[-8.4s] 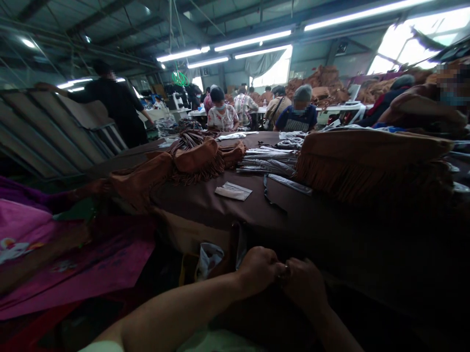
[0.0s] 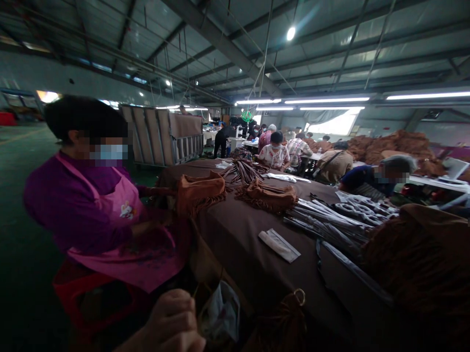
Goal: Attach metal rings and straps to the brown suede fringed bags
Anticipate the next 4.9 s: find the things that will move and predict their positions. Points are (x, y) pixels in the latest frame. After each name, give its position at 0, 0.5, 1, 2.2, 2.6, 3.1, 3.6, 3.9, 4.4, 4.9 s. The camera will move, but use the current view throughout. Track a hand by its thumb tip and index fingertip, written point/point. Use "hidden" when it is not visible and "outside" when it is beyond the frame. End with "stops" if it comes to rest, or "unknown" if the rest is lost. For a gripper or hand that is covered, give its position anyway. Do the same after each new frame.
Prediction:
brown suede fringed bag: (283, 328) (283, 328) outside outside outside outside outside outside outside outside
gold metal ring: (300, 296) (300, 296) (300, 298) (318, 339) (318, 347) (317, 348) (317, 349) outside outside (310, 338)
left hand: (190, 331)/(186, 347) outside (293, 300)/(288, 286) outside/(319, 347) outside outside outside outside outside outside/(315, 351)

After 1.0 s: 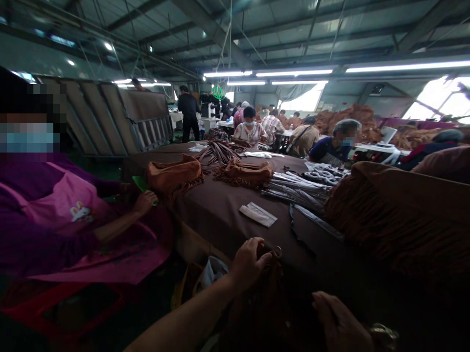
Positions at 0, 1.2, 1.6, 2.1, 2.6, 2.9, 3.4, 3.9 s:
brown suede fringed bag: (263, 303) (283, 330) (283, 342) (282, 344) (283, 345) (283, 346) (282, 343) (275, 293)
gold metal ring: (277, 251) (291, 278) (291, 284) (291, 284) (291, 285) (291, 288) (290, 288) (285, 279)
left hand: (271, 255)/(267, 245) (298, 304)/(292, 283) (298, 314)/(293, 291) (299, 318)/(292, 290) (299, 318)/(293, 292) (301, 322)/(295, 290) (299, 322)/(294, 291) (294, 312)/(290, 287)
right hand: (313, 296)/(309, 294) (292, 282)/(285, 274) (292, 287)/(284, 280) (290, 288)/(283, 282) (291, 290)/(285, 281) (289, 293)/(286, 280) (286, 295)/(286, 282) (286, 286)/(280, 277)

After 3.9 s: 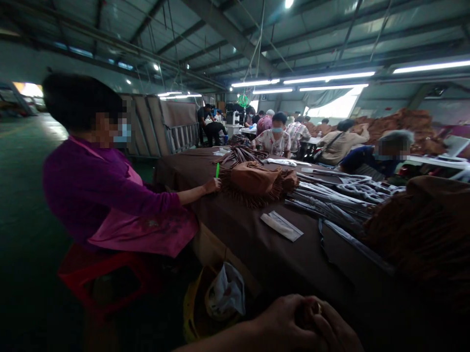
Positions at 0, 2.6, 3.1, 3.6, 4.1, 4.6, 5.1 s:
brown suede fringed bag: (303, 323) hidden hidden (300, 317) outside outside outside
gold metal ring: (316, 308) hidden hidden (309, 299) (314, 307) (316, 309) (317, 312)

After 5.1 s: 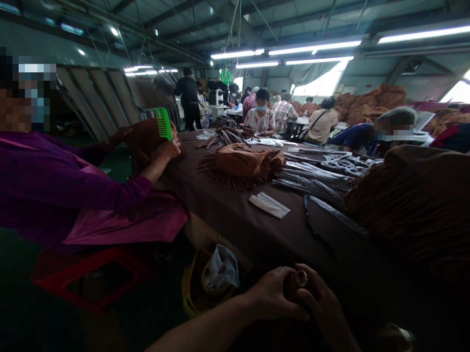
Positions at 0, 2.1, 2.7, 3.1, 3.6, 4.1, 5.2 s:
brown suede fringed bag: (290, 332) (288, 291) (291, 332) (290, 331) (290, 331) (290, 334) (290, 337)
left hand: (312, 328)/(304, 281) (306, 321)/(301, 284) (305, 317)/(303, 279) (304, 316)/(302, 280) (303, 316)/(303, 278) (302, 320)/(301, 279) (301, 321)/(301, 274)

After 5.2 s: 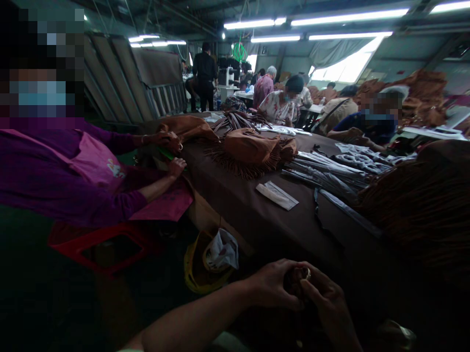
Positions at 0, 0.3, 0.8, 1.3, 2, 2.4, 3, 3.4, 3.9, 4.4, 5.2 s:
brown suede fringed bag: (291, 326) (291, 323) (285, 319) (282, 315) (274, 296) (273, 300) (275, 303) (281, 297) (287, 298) (300, 314) (305, 319)
gold metal ring: (305, 274) (304, 275) (301, 271) (292, 259) (295, 251) (292, 250) (288, 251) (293, 253) (299, 262) (311, 271) (308, 269)
left hand: (305, 313)/(307, 268) (302, 312)/(307, 270) (301, 315)/(302, 267) (296, 267)/(293, 268) (298, 244)/(295, 257) (295, 256)/(293, 256) (287, 254)/(284, 258) (291, 256)/(291, 253) (299, 269)/(302, 257) (310, 280)/(316, 265) (308, 279)/(309, 275)
right hand: (302, 279)/(299, 266) (299, 280)/(300, 265) (298, 276)/(299, 263) (290, 271)/(293, 257) (295, 258)/(294, 250) (291, 259)/(292, 251) (284, 262)/(289, 251) (291, 263)/(295, 253) (303, 269)/(300, 255) (315, 270)/(311, 262) (312, 265)/(314, 280)

